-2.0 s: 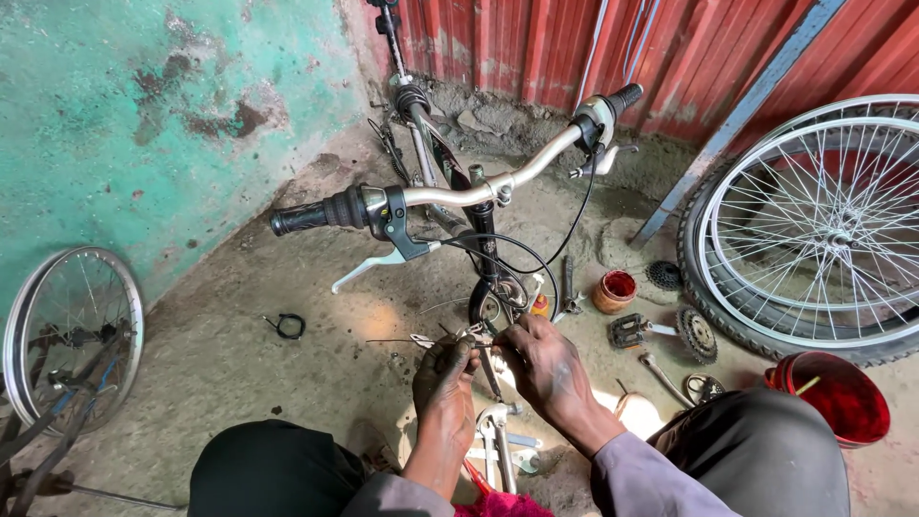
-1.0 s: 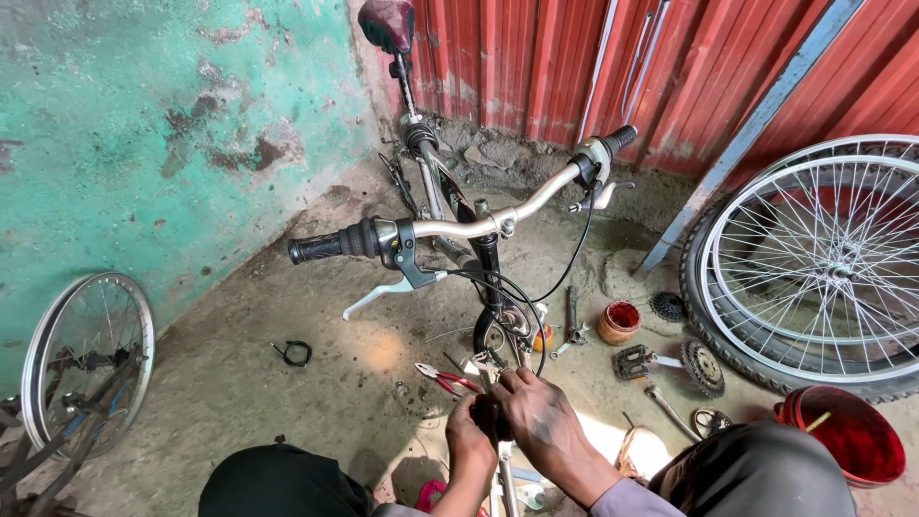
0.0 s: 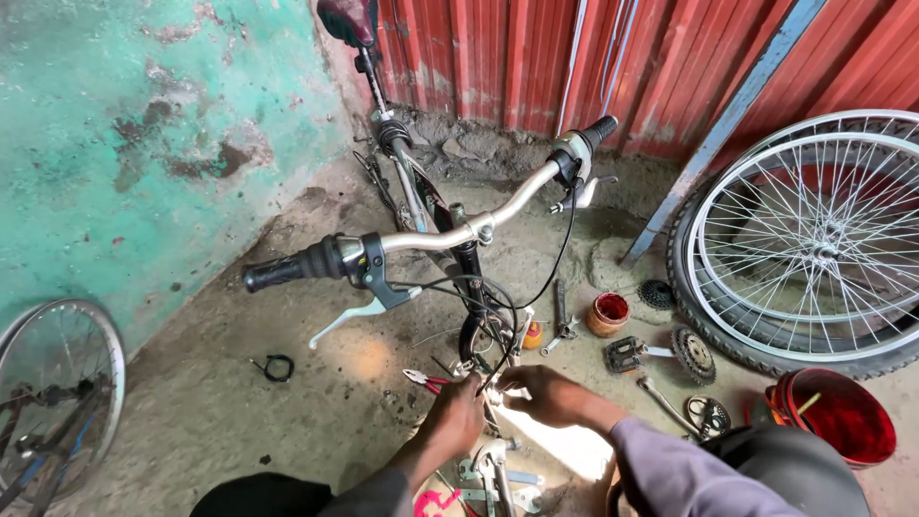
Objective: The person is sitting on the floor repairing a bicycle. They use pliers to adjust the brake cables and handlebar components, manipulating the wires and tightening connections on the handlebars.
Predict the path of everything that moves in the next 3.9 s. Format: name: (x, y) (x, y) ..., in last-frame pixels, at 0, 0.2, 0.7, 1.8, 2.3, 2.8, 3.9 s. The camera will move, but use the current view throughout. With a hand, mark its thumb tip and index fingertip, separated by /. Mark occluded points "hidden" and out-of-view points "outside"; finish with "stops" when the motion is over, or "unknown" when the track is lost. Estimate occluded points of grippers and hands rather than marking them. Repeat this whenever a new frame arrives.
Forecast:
left hand: (481, 400)/(475, 383) (475, 366)/(487, 384) (499, 386)/(503, 390) (492, 336)/(490, 328) (482, 349)/(479, 336) (502, 334)/(499, 324) (448, 324)/(443, 325)
right hand: (507, 406)/(497, 388) (490, 403)/(480, 379) (510, 393)/(509, 400) (520, 356)/(512, 372) (514, 353)/(513, 354) (521, 333)/(519, 340) (516, 354)/(514, 333)

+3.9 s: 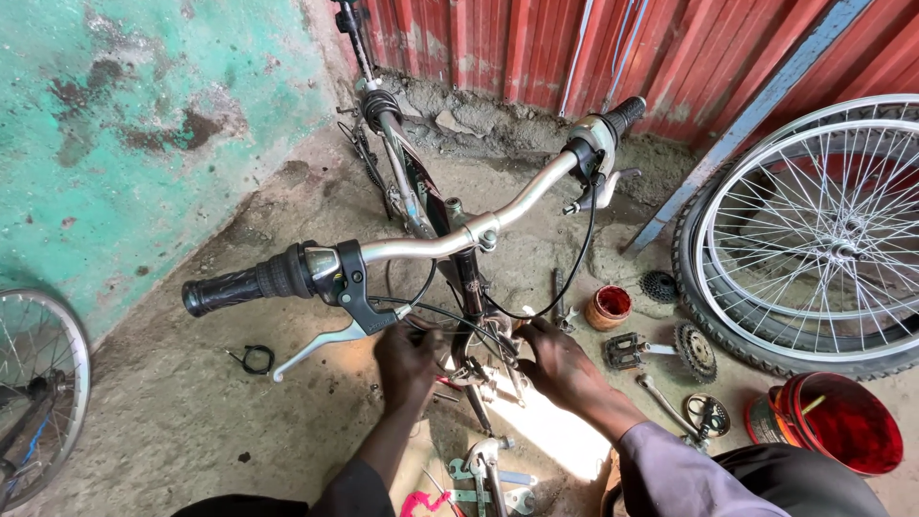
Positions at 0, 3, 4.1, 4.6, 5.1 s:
left hand: (440, 333)/(436, 334) (451, 354)/(463, 371) (470, 359)/(457, 386) (463, 384)/(452, 398) (476, 384)/(478, 375)
right hand: (515, 368)/(514, 343) (489, 355)/(491, 366) (497, 370)/(494, 368) (512, 386)/(500, 376) (500, 393)/(490, 388)

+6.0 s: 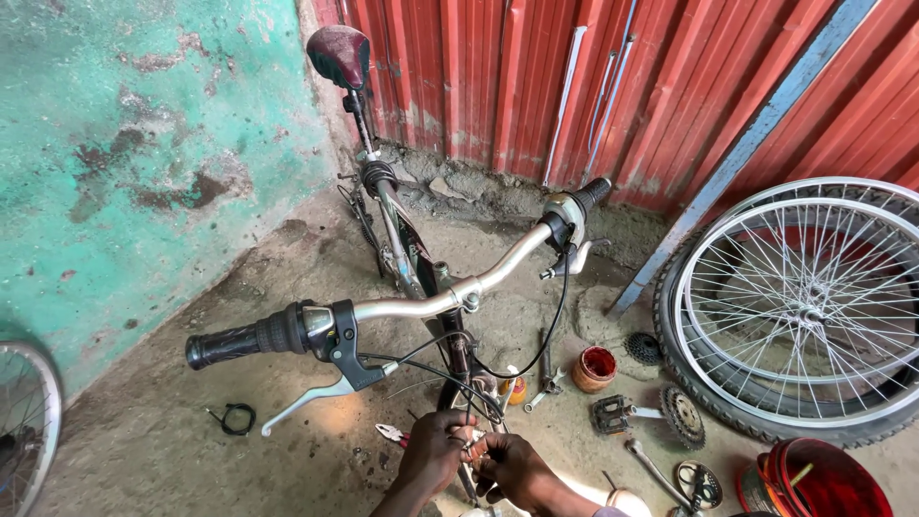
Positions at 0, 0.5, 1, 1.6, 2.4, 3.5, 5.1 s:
left hand: (468, 430)/(478, 426) (460, 416)/(475, 419) (456, 422)/(473, 414) (461, 434)/(467, 418) (469, 425)/(471, 412) (466, 451)/(465, 446) outside
right hand: (472, 462)/(472, 459) (466, 456)/(454, 453) (466, 461)/(453, 448) (459, 453)/(455, 450) (462, 449)/(464, 447) (474, 463)/(468, 461) (497, 477)/(494, 481)

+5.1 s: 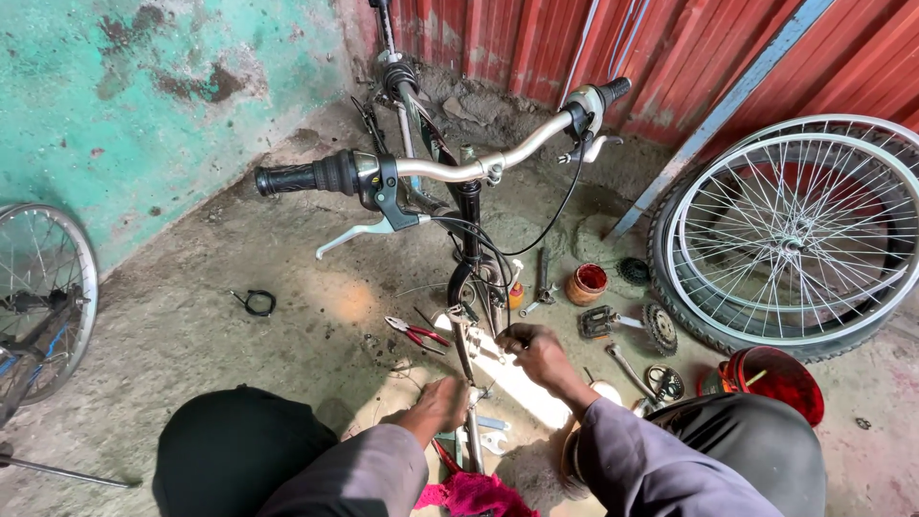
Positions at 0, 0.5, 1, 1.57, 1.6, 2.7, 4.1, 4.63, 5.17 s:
pink cloth rag: (477, 497) (477, 497) (477, 497) (430, 512) (430, 512) (426, 362) outside outside hidden
left hand: (447, 402)/(449, 408) (438, 329)/(449, 332) (435, 317)/(431, 332) (416, 384)/(399, 386) (418, 380)/(400, 383) (421, 326)/(434, 338) (434, 316)/(419, 309) (439, 319)/(415, 320) (432, 318)/(417, 312)
right hand: (499, 341)/(497, 346) (518, 326)/(523, 318) (467, 380)/(458, 378) (464, 484)/(461, 478) (469, 483)/(465, 478) (443, 390)/(428, 375) (426, 482)/(435, 464) (436, 477)/(446, 481) (432, 415)/(437, 399)

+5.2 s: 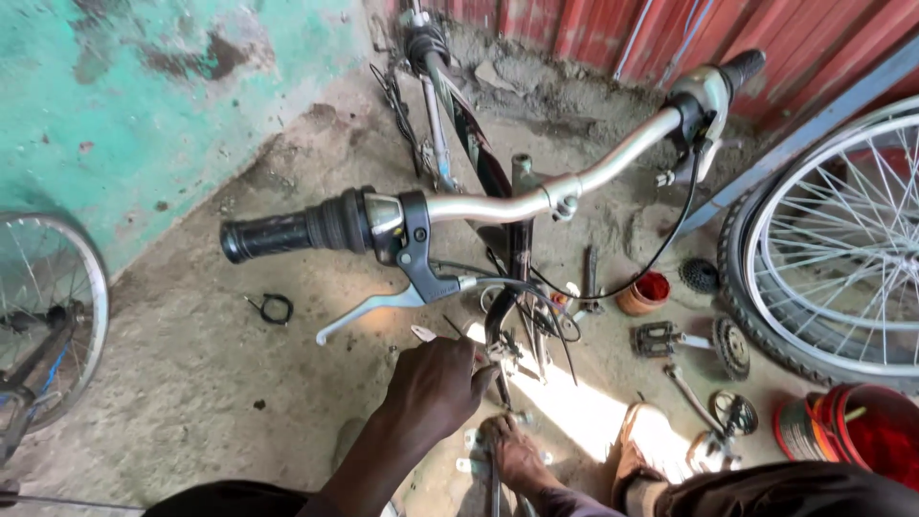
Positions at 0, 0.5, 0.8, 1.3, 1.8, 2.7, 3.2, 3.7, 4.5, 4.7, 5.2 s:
bicycle frame with silver handlebar: (520, 233) (520, 233) (515, 222) (509, 209) (515, 209) stops
left hand: (492, 369)/(471, 357) (488, 304)/(483, 320) (439, 284)/(453, 293) (403, 272)/(421, 302) (406, 271)/(420, 289) (405, 272)/(409, 309) (409, 276)/(397, 311) (403, 274)/(403, 311) (402, 274)/(404, 307) (401, 274)/(397, 309) (403, 272)/(407, 304)
right hand: (478, 445)/(482, 424) (476, 458)/(489, 449) (520, 376)/(505, 387) (468, 288)/(467, 272) (483, 294)/(479, 271) (486, 287)/(477, 269) (487, 286)/(490, 278) (500, 283)/(486, 252) (495, 286)/(484, 275) (486, 299)/(480, 275) (486, 291)/(477, 272)

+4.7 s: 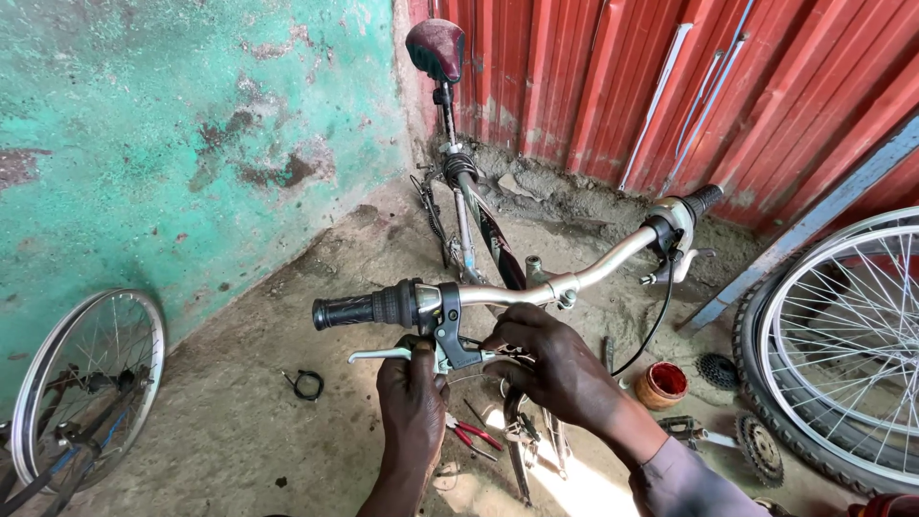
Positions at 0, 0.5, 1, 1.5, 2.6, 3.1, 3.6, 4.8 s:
right hand: (494, 371)/(489, 350) (493, 363)/(487, 347) (493, 366)/(488, 345) (498, 363)/(494, 350) (492, 366)/(492, 348) (492, 366)/(491, 348) (494, 369)/(492, 352) (472, 393)/(473, 386)

